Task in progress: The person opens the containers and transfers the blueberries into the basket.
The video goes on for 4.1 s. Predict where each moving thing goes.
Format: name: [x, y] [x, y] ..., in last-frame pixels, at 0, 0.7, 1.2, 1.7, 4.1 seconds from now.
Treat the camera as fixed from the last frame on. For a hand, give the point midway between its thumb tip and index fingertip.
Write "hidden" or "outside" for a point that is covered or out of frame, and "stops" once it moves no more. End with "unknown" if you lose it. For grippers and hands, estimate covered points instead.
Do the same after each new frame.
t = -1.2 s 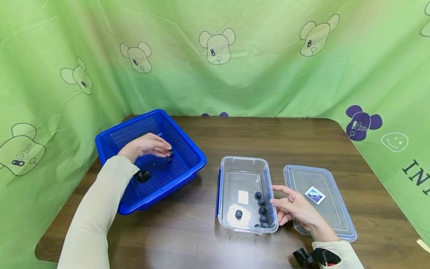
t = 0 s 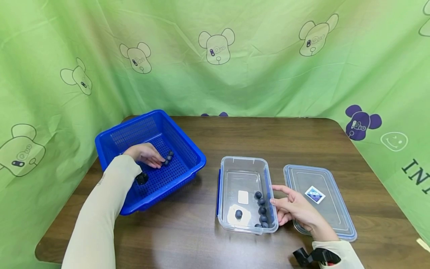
left hand: [175, 162] [180, 150] [196, 144] [222, 153] [250, 225]

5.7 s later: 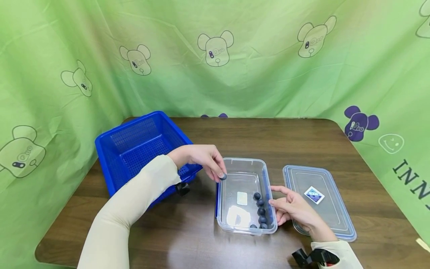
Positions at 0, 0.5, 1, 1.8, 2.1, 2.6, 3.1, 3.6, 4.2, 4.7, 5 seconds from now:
blueberry: [223, 176] [200, 165] [181, 158] [170, 169] [170, 170] [181, 172] hidden hidden hidden hidden hidden
left hand: [235, 177] [211, 164] [193, 159] [182, 168] [182, 169] [182, 167] [193, 155] [220, 154] [253, 174] [266, 191] [268, 195]

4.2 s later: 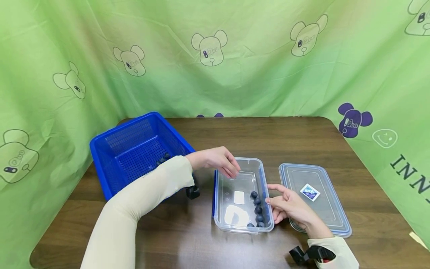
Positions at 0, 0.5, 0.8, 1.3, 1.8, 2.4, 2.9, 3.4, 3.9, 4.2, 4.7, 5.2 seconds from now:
blueberry: [254, 195] [254, 195] [254, 195] [257, 196] [256, 193] [255, 188] [248, 181] [234, 174] [214, 163] [197, 154] [178, 153] [171, 161]
left hand: [249, 172] [262, 189] [264, 193] [269, 196] [270, 197] [268, 186] [260, 178] [247, 170] [226, 160] [209, 152] [190, 151] [183, 160]

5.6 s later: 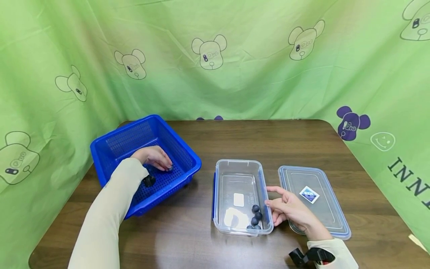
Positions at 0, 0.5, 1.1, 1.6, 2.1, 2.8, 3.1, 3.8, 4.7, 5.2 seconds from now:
blueberry: [171, 168] [181, 172] stops
blueberry: [255, 208] [255, 208] [255, 208] [255, 208] [255, 208] [255, 208] [255, 208] [257, 211] [257, 210] [253, 198]
left hand: [182, 166] [182, 166] [187, 155] [210, 153] [241, 168] [263, 199] [268, 204] [269, 210] [269, 207] [265, 197]

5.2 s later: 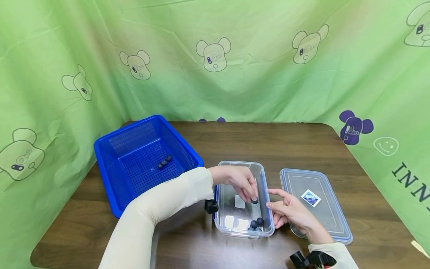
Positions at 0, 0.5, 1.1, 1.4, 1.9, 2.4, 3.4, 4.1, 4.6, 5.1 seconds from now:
blueberry: [255, 200] [238, 191] [215, 172] [199, 164] [176, 159] [164, 167] [164, 173] stops
left hand: [267, 199] [250, 190] [227, 171] [210, 163] [187, 157] [176, 167] [180, 155] [236, 171] [255, 196] [265, 213]

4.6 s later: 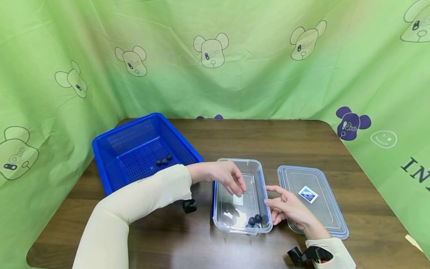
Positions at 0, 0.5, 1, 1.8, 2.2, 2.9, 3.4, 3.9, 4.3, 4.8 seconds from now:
blueberry: [252, 221] [252, 221] [247, 220] [240, 217] [242, 225] [244, 216] [246, 209] [238, 192] [222, 176] [195, 158]
left hand: [253, 194] [263, 211] [261, 225] [259, 218] [257, 213] [256, 227] [256, 210] [249, 193] [233, 178] [205, 159]

